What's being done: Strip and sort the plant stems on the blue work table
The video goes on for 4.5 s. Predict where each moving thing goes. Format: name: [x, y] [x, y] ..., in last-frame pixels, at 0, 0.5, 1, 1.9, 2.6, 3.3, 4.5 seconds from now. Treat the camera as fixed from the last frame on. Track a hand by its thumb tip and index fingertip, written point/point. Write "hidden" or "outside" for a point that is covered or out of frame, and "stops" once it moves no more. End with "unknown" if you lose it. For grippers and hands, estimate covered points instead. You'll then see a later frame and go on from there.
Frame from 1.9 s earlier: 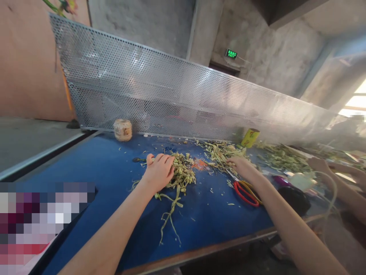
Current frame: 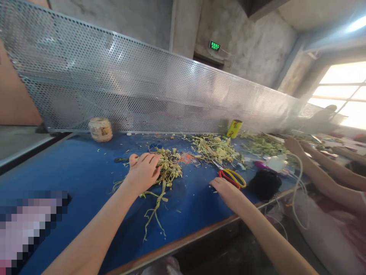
left hand: [159, 165]/[163, 157] [159, 164]/[164, 156] [161, 165]/[165, 156] [168, 167]/[167, 149] [157, 162]/[164, 152] [163, 168]/[171, 159] [168, 168]/[162, 143]
right hand: [219, 189]/[210, 189] [221, 193]/[212, 195] [231, 151]/[232, 149] [185, 152]/[183, 152] [166, 152]/[168, 155] [165, 162]/[167, 166] [168, 168]/[166, 171]

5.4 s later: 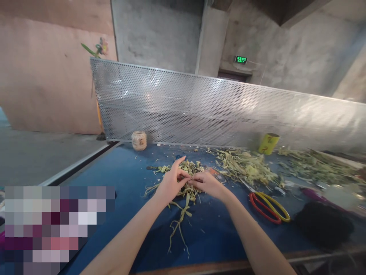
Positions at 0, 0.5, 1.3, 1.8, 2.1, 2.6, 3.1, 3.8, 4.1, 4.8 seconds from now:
left hand: [188, 178]/[186, 157] [189, 177]/[180, 152] [190, 177]/[182, 153] [186, 179]/[187, 157] [186, 180]/[185, 155] [188, 177]/[173, 149] [189, 182]/[186, 155] [189, 179]/[181, 153] [189, 179]/[184, 153] [186, 179]/[188, 156]
right hand: [189, 182]/[191, 190] [192, 180]/[194, 191] [192, 184]/[193, 190] [189, 175]/[190, 186] [192, 176]/[189, 187] [191, 177]/[192, 186] [190, 180]/[191, 187] [194, 180]/[194, 183] [196, 180]/[193, 180] [190, 179]/[193, 188]

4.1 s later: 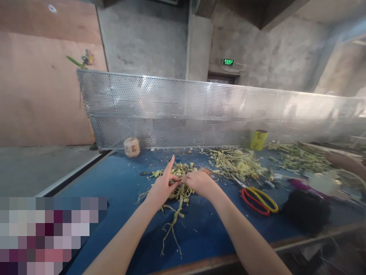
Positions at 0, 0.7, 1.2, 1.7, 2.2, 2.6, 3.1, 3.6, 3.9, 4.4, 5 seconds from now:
left hand: [180, 182]/[174, 157] [177, 182]/[178, 159] [178, 180]/[182, 159] [179, 180]/[179, 157] [179, 182]/[174, 155] [177, 181]/[171, 154] [180, 183]/[173, 156] [178, 183]/[173, 157] [179, 181]/[165, 154] [180, 180]/[165, 155] [177, 173]/[159, 154]
right hand: [188, 182]/[185, 182] [181, 182]/[185, 190] [182, 179]/[184, 185] [183, 177]/[185, 182] [184, 183]/[186, 187] [182, 179]/[183, 187] [184, 183]/[183, 186] [180, 186]/[182, 188] [182, 183]/[184, 189] [187, 183]/[188, 190] [183, 175]/[183, 176]

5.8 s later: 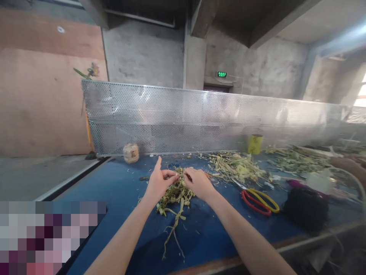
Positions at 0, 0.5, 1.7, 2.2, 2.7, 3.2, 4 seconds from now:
red and yellow handled scissors: [255, 198] [255, 198] [255, 198] [255, 198] [255, 198] [249, 196] [199, 206]
left hand: [179, 176]/[159, 157] [179, 178]/[159, 156] [186, 186]/[178, 163] [187, 188]/[175, 161] [183, 177]/[164, 162] [180, 175]/[165, 159] [177, 173]/[177, 171]
right hand: [185, 176]/[185, 180] [179, 179]/[180, 185] [184, 185]/[188, 194] [186, 182]/[191, 193] [240, 184]/[238, 186] [261, 201]/[256, 201] [196, 207]/[206, 196]

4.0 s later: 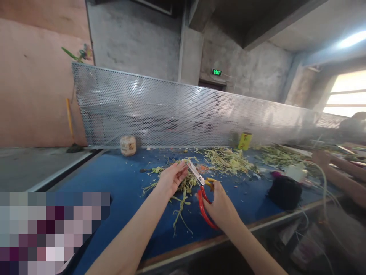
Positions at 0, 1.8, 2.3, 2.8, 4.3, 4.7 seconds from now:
red and yellow handled scissors: [204, 191] [237, 158] [239, 165] [240, 172] [240, 187] [240, 187]
left hand: [183, 163]/[182, 162] [187, 166]/[182, 160] [188, 165]/[182, 158] [188, 165]/[182, 158] [185, 172]/[176, 150] [187, 174]/[173, 152]
right hand: [200, 192]/[208, 184] [231, 154]/[235, 161] unknown

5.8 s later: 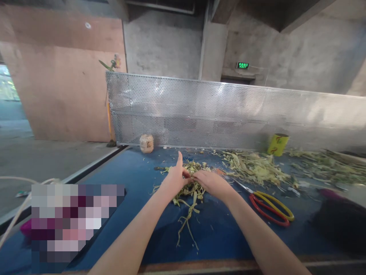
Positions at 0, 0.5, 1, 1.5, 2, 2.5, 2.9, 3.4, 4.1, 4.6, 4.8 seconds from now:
left hand: [193, 180]/[179, 151] [192, 179]/[187, 152] [191, 177]/[188, 152] [195, 180]/[181, 146] [195, 199]/[194, 163] [190, 175]/[186, 151] [191, 178]/[190, 153] [194, 180]/[191, 150] [193, 178]/[196, 153] [199, 177]/[183, 145] [200, 177]/[179, 146]
right hand: [196, 180]/[192, 181] [196, 179]/[192, 181] [196, 178]/[193, 179] [199, 176]/[197, 179] [202, 168]/[199, 168] [199, 173]/[196, 174] [196, 176]/[193, 178] [197, 177]/[195, 177] [199, 176]/[203, 183] [199, 177]/[197, 182] [199, 177]/[196, 180]

